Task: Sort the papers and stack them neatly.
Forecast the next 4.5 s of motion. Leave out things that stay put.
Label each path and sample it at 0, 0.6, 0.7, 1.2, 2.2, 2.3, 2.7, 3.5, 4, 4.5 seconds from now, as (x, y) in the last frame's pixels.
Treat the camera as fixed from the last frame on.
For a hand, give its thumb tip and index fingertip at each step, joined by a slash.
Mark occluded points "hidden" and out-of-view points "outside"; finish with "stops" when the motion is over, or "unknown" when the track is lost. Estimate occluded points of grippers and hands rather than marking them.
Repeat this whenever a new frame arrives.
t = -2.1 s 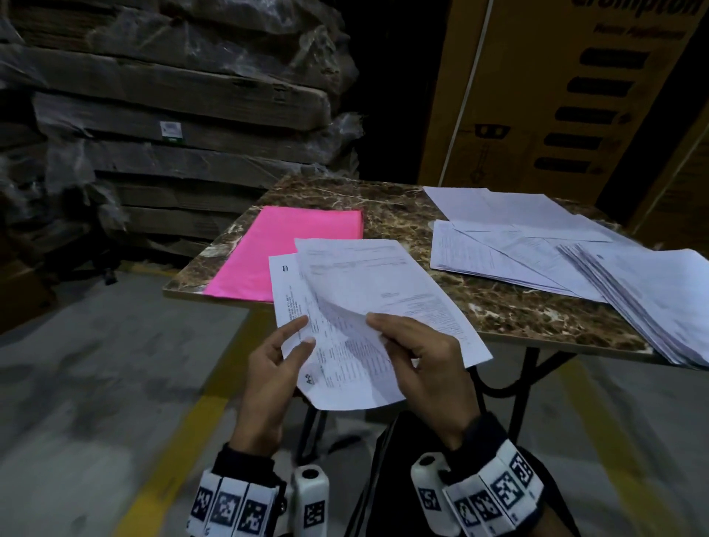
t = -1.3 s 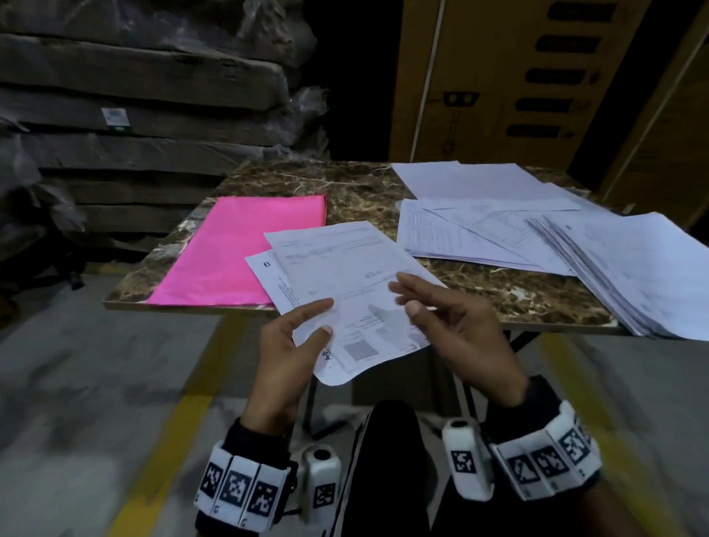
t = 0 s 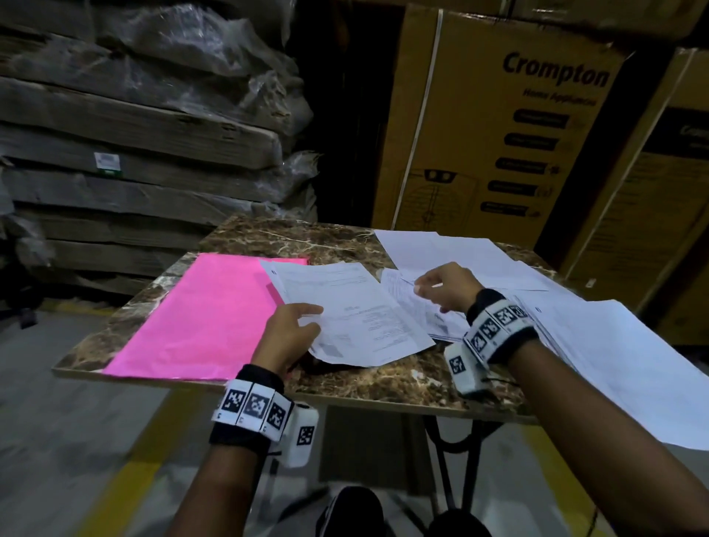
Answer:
bunch of white printed papers: (349, 312) (346, 312) (347, 313) (347, 315) (347, 316) (347, 316) (347, 316) (346, 316) (346, 317) (333, 342)
white printed sheet: (415, 250) (415, 250) (415, 250) (415, 250) (415, 250) (415, 250) (415, 250) (417, 249) (391, 245) (374, 290)
left hand: (311, 326)/(320, 309) (312, 328)/(320, 313) (311, 329)/(319, 314) (311, 329)/(319, 313) (312, 331)/(321, 315) (312, 330)/(321, 315) (312, 329)/(321, 314) (311, 330)/(320, 315) (311, 330)/(319, 315) (312, 311)/(301, 290)
right hand: (416, 288)/(418, 287) (405, 298)/(405, 278) (405, 297)/(406, 278) (412, 279)/(411, 280) (408, 288)/(404, 282) (406, 288)/(404, 279) (400, 288)/(397, 278) (405, 273)/(402, 266) (403, 234)/(399, 216) (453, 282)/(462, 273)

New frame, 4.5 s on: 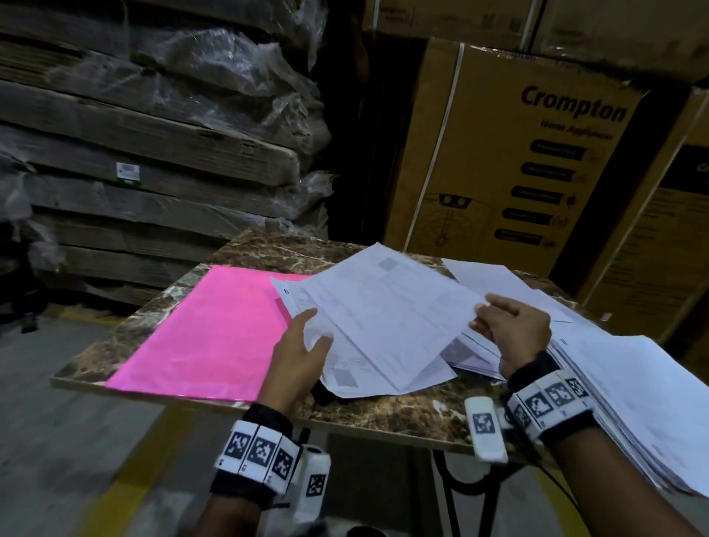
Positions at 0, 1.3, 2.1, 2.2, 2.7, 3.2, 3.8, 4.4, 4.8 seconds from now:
bunch of white printed papers: (349, 365) (364, 343) stops
white printed sheet: (390, 312) (367, 339) stops
white sheet with faint grey square: (487, 280) (487, 280) (487, 280) (487, 280) (487, 280) (487, 280) (487, 280) (462, 281) (434, 280)
left hand: (329, 332)/(318, 308) (328, 352)/(335, 333) (327, 349)/(334, 330) (327, 350)/(334, 331) (327, 350)/(334, 331) (327, 351)/(333, 332) (329, 350)/(334, 332) stops
right hand: (478, 308)/(487, 299) (457, 329)/(462, 321) (469, 308)/(485, 297) (470, 310)/(488, 304) (476, 312)/(489, 311) (479, 315)/(496, 326) (488, 324)/(490, 321) (473, 319)/(474, 308) (435, 319)/(439, 312)

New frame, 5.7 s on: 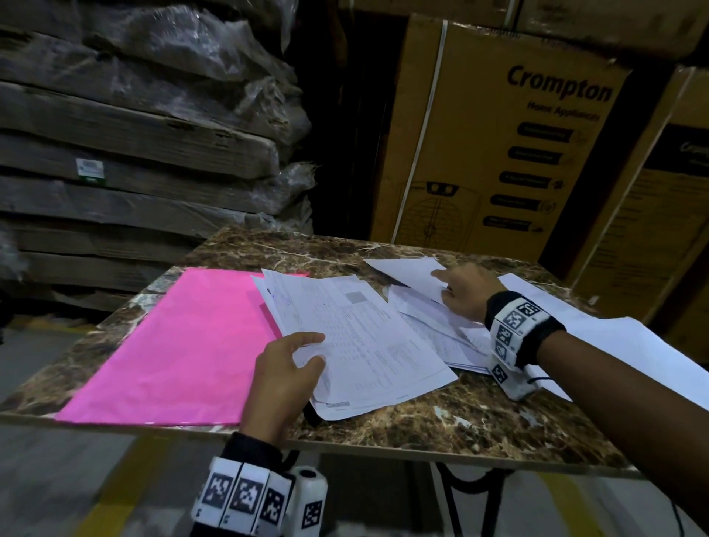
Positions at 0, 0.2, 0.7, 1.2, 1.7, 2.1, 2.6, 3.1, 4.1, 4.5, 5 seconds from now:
bunch of white printed papers: (352, 343) (353, 343) (352, 352) (340, 344) (348, 340) (352, 320) (369, 316) (413, 341) (452, 295) (433, 297) (435, 283)
white sheet with faint grey square: (423, 281) (417, 272) (408, 246) (364, 346) (354, 341) (357, 321) (373, 318) (419, 344) (458, 297) (439, 300) (440, 285)
left hand: (317, 356)/(323, 336) (317, 357)/(322, 336) (317, 357)/(322, 333) (318, 316)/(274, 294) (318, 357)/(317, 317) (318, 350)/(319, 318) (328, 340)/(324, 305) (359, 352)/(358, 314) (382, 361)/(397, 339) (374, 361)/(387, 340) (378, 380)/(394, 354)
right hand: (448, 286)/(433, 270) (447, 273)/(428, 259) (479, 233)/(473, 206) (428, 344)/(427, 337) (449, 364)/(445, 363) (454, 374)/(451, 361) (459, 350)/(443, 328) (466, 373)/(452, 330) (475, 372)/(483, 332) (478, 362)/(478, 329) (468, 378)/(457, 344)

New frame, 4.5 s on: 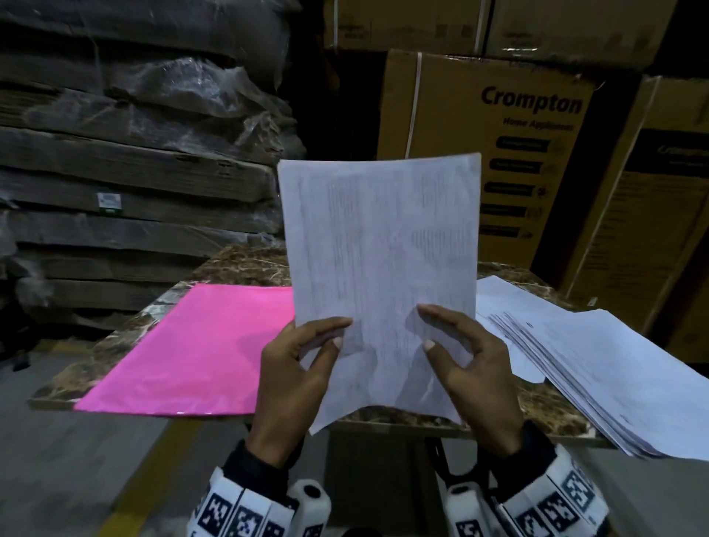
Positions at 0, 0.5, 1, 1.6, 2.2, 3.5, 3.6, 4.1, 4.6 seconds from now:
bunch of white printed papers: (384, 288) (390, 277) (374, 345) (362, 380) (381, 322) (422, 322) (434, 316) (458, 335) (517, 355)
white sheet with faint grey square: (384, 288) (390, 277) (374, 345) (362, 380) (381, 322) (422, 322) (434, 316) (458, 335) (517, 355)
left hand: (338, 343)/(345, 323) (342, 360)/(351, 335) (309, 319)/(314, 302) (277, 363)/(275, 346) (299, 346)/(301, 328) (353, 362)/(351, 331) (357, 365)/(350, 330) (451, 388)/(439, 341) (488, 397)/(489, 351)
right hand: (426, 342)/(422, 312) (427, 361)/(412, 329) (475, 344)/(423, 340) (473, 364)/(442, 352) (458, 350)/(445, 326) (496, 331)/(488, 300) (512, 327)/(505, 296) (522, 377)/(528, 344) (610, 418)/(612, 382)

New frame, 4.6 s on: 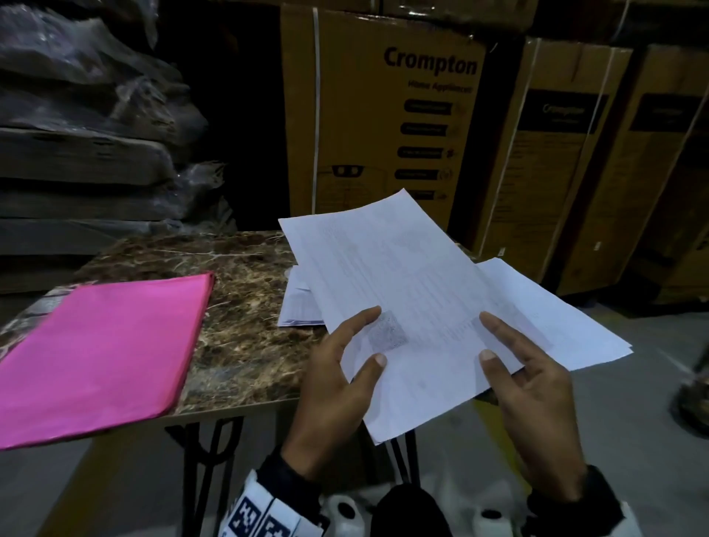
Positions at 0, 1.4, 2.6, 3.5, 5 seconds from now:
bunch of white printed papers: (410, 310) (516, 318) stops
white sheet with faint grey square: (410, 310) (516, 318) stops
white sheet with QR code and barcode: hidden (362, 292) (362, 292) (362, 292) (309, 336)
white sheet with stamp and handwriting: (301, 301) (301, 301) (301, 301) (301, 301) (330, 303)
left hand: (382, 354)/(379, 311) (500, 335)/(481, 316) (432, 339)/(413, 305) (358, 334)/(334, 322) (243, 334)/(228, 304)
right hand: (483, 352)/(482, 321) (590, 337)/(594, 306) (497, 348)/(493, 314) (406, 342)/(404, 307) (377, 399)/(339, 366)

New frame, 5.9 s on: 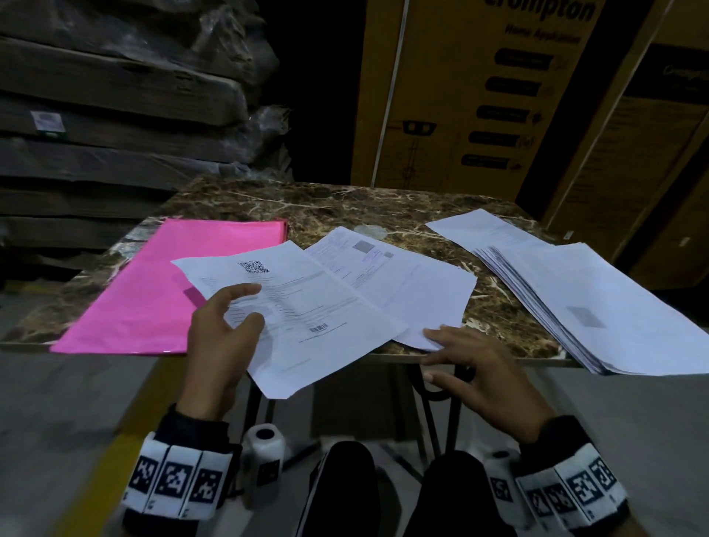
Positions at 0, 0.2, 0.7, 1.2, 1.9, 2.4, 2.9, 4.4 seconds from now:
white sheet with QR code and barcode: (294, 312) (290, 319) (312, 324) (300, 341) (282, 368) (262, 349) (246, 353) (315, 363)
white sheet with stamp and handwriting: (399, 282) (397, 286) (409, 261) (377, 313) (327, 321) (303, 307) (305, 308) (326, 312)
white printed forms with small QR code: hidden hidden (410, 289) (410, 289) (410, 289) (410, 289) (422, 282) (418, 370)
left hand: (255, 319)/(261, 286) (247, 328)/(255, 296) (267, 333)/(279, 304) (296, 301)/(271, 284) (270, 337)/(283, 311) (254, 332)/(268, 311) (249, 335)/(262, 317) (339, 387)/(351, 344)
right hand: (424, 379)/(423, 368) (440, 353)/(431, 340) (487, 290)/(489, 271) (366, 379)/(355, 373) (407, 383)/(393, 381) (454, 378)/(435, 369) (481, 319)/(472, 306) (492, 371)/(492, 344)

